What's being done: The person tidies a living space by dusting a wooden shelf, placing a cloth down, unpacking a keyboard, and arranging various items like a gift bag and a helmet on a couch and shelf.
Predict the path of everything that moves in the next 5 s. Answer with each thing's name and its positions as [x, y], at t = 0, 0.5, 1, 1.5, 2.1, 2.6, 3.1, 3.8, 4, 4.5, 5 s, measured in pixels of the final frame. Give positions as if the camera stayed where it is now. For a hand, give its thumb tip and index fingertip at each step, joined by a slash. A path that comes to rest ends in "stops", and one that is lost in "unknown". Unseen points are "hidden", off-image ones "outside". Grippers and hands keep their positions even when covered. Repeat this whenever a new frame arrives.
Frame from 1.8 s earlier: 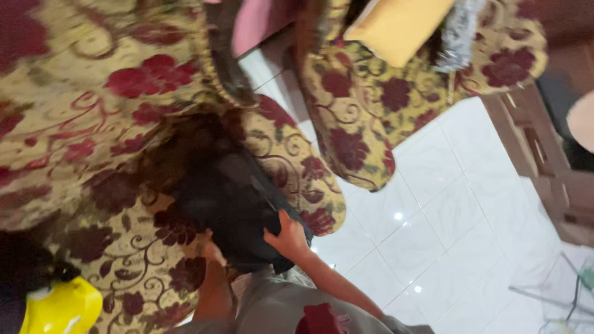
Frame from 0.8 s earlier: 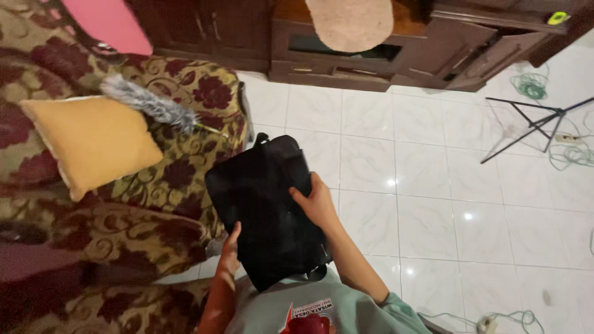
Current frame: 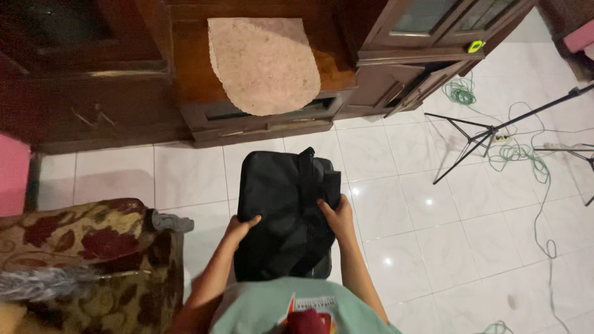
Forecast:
black laptop bag: [286, 215] [294, 123] [272, 63] [268, 62] [267, 60] [266, 61] [269, 52] [260, 57] [260, 57] [260, 57] hidden
left hand: [258, 214]/[249, 215] [277, 123]/[267, 126] [260, 54]/[251, 69] [253, 45]/[251, 54] [263, 67]/[251, 63] [261, 73]/[248, 70] [257, 50]/[247, 46] [210, 105]/[197, 105] [190, 160]/[176, 164] [182, 333]/outside outside
right hand: [320, 198]/[328, 198] [335, 92]/[333, 91] [306, 32]/[304, 27] [290, 32]/[291, 19] [274, 90]/[267, 79] [275, 91]/[274, 89] [279, 36]/[279, 31] [228, 73]/[220, 74] [197, 123]/[189, 126] [170, 280]/[164, 286] outside

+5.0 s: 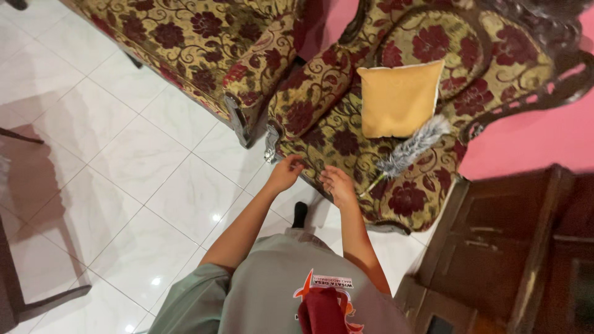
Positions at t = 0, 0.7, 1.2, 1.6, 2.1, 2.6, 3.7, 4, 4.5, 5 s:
left hand: [301, 166]/[300, 157] [292, 107]/[288, 102] [178, 86]/[173, 82] [82, 57]/[79, 54] outside outside outside outside outside outside
right hand: [331, 171]/[327, 167] [319, 101]/[314, 98] [204, 75]/[199, 76] [138, 53]/[133, 55] outside outside outside outside outside outside

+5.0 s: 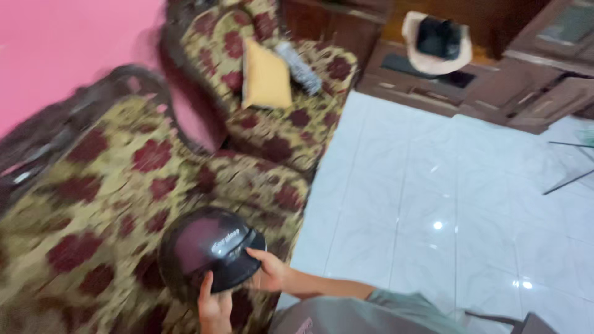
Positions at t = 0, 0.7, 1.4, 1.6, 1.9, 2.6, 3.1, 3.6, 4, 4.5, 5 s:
black motorcycle helmet: [211, 253] [383, 143] [446, 62] [446, 45] [441, 29] [423, 0] [417, 0] [415, 4] outside outside hidden
left hand: [208, 276]/[213, 261] [369, 161]/[368, 156] [434, 78]/[436, 79] [437, 57]/[439, 59] [431, 42]/[428, 47] [411, 18]/[400, 14] [403, 18]/[392, 17] [406, 28]/[394, 25] [406, 21]/[397, 19] [390, 13]/[381, 10] [371, 67]/[362, 70]
right hand: [248, 251]/[235, 257] [406, 164]/[392, 162] [459, 87]/[449, 87] [461, 66]/[452, 67] [451, 49]/[446, 50] [425, 15]/[421, 17] [416, 13]/[410, 16] [413, 20]/[406, 27] [412, 22]/[410, 28] [395, 12]/[393, 17] [358, 52]/[354, 57]

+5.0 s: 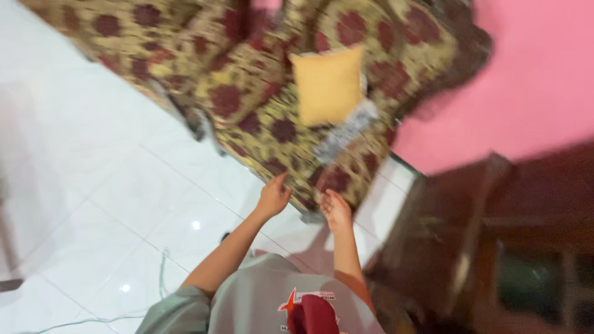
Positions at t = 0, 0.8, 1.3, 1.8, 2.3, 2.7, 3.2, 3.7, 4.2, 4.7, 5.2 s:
yellow hard hat: hidden outside outside outside outside outside outside outside outside [27, 100] [28, 254]
left hand: [289, 192]/[285, 174] [94, 100]/[82, 91] [28, 19]/[19, 13] outside outside outside outside outside outside [84, 85]/[82, 105] [111, 240]/[109, 254]
right hand: [333, 193]/[328, 190] [151, 91]/[148, 92] [85, 16]/[82, 19] outside outside outside outside outside outside outside/[14, 131] outside

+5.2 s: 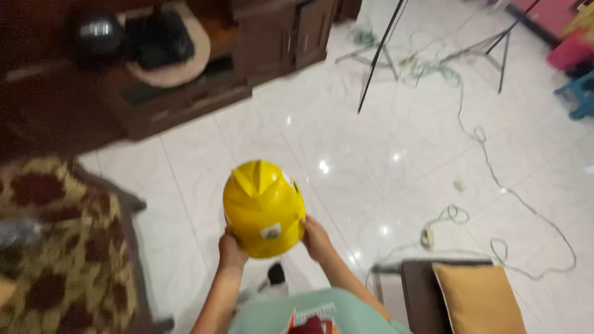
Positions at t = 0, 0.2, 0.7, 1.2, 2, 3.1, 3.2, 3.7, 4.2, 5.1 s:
yellow hard hat: [264, 209] [281, 150] [298, 72] [248, 42] outside [202, 12] [202, 12] hidden hidden hidden
left hand: [228, 207]/[239, 201] [247, 168]/[257, 161] [269, 96]/[276, 92] [226, 70]/[232, 69] [193, 24]/[191, 28] [171, 29]/[169, 28] [167, 31]/[165, 33] [150, 101]/[147, 104] [139, 160]/[136, 165] [249, 221]/[249, 229]
right hand: [303, 216]/[293, 212] [314, 176]/[306, 172] [329, 96]/[322, 94] [278, 58]/[274, 57] [233, 16]/[231, 15] [198, 28]/[198, 30] [192, 36]/[192, 38] [138, 89]/[140, 93] [116, 143]/[120, 149] [219, 253]/[222, 252]

